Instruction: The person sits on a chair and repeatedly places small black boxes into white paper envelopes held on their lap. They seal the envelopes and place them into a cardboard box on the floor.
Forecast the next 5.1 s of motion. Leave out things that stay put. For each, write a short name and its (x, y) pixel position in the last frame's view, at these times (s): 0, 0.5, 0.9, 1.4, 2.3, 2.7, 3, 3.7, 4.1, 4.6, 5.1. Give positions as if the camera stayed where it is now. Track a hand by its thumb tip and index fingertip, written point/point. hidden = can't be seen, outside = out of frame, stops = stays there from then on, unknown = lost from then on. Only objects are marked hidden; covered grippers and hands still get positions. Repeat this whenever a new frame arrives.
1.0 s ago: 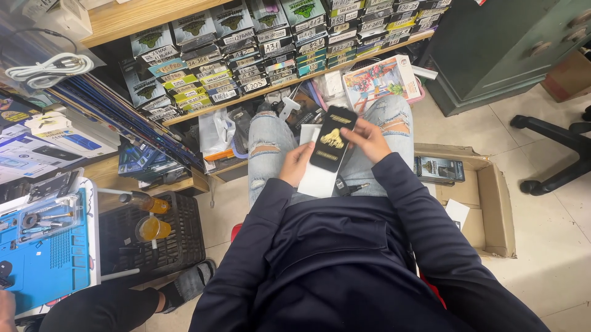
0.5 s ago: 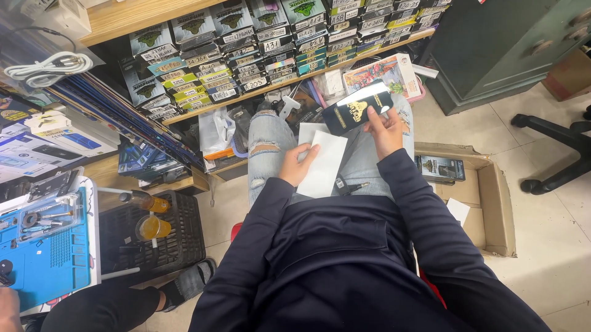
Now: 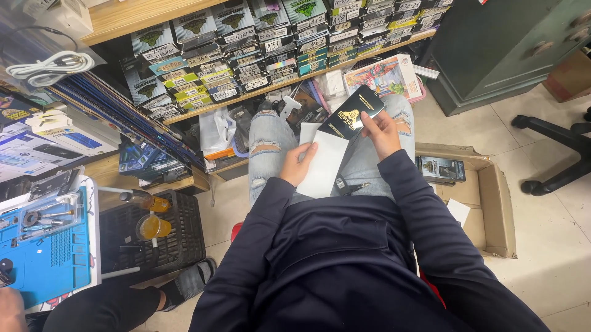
black screen protector with gold logo: (351, 116) (341, 130) (338, 132) (335, 132) hidden hidden hidden hidden hidden hidden hidden
white paper envelope: (322, 164) (322, 165) (322, 165) (323, 157) (323, 155) (332, 143) (406, 101) (442, 228) (432, 231) (434, 227) hidden
white paper envelope: (311, 144) (311, 144) (311, 144) (311, 144) (311, 144) (311, 144) (311, 144) (311, 144) (311, 144) (311, 144) (323, 162)
left hand: (317, 144)/(321, 148) (318, 146)/(322, 150) (318, 145)/(322, 150) (323, 148)/(325, 149) (323, 147)/(324, 147) (325, 149)/(325, 146) (318, 146)/(327, 150) (318, 150)/(325, 154) (315, 152)/(324, 154) (313, 157)/(322, 148) (324, 157)/(323, 145)
right hand: (363, 114)/(362, 111) (347, 126)/(348, 120) (345, 129)/(353, 105) (344, 137)/(353, 106) (335, 143)/(336, 124) (335, 141)/(335, 131) (411, 104)/(410, 101) (462, 234)/(458, 239) (437, 234)/(438, 241) (457, 123)/(460, 121) (333, 137)/(335, 132)

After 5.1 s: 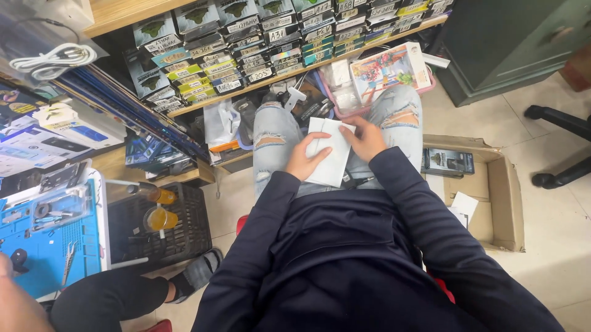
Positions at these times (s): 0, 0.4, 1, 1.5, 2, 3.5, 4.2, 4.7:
white paper envelope: (331, 152) (336, 140) (336, 142) (337, 143) (338, 144) (334, 151) (328, 154) (331, 156)
black screen protector with gold logo: hidden hidden hidden hidden hidden (359, 114) (353, 116) (347, 119)
left hand: (331, 148)/(330, 136) (337, 144)/(324, 128) (339, 150)/(328, 140) (339, 151)/(332, 146) stops
right hand: (340, 128)/(342, 122) (355, 114)/(356, 108) (354, 116)/(352, 119) (360, 115)/(358, 115) (360, 117)/(357, 116) (376, 100)/(374, 103) (374, 103)/(373, 113) (366, 108)/(362, 100)

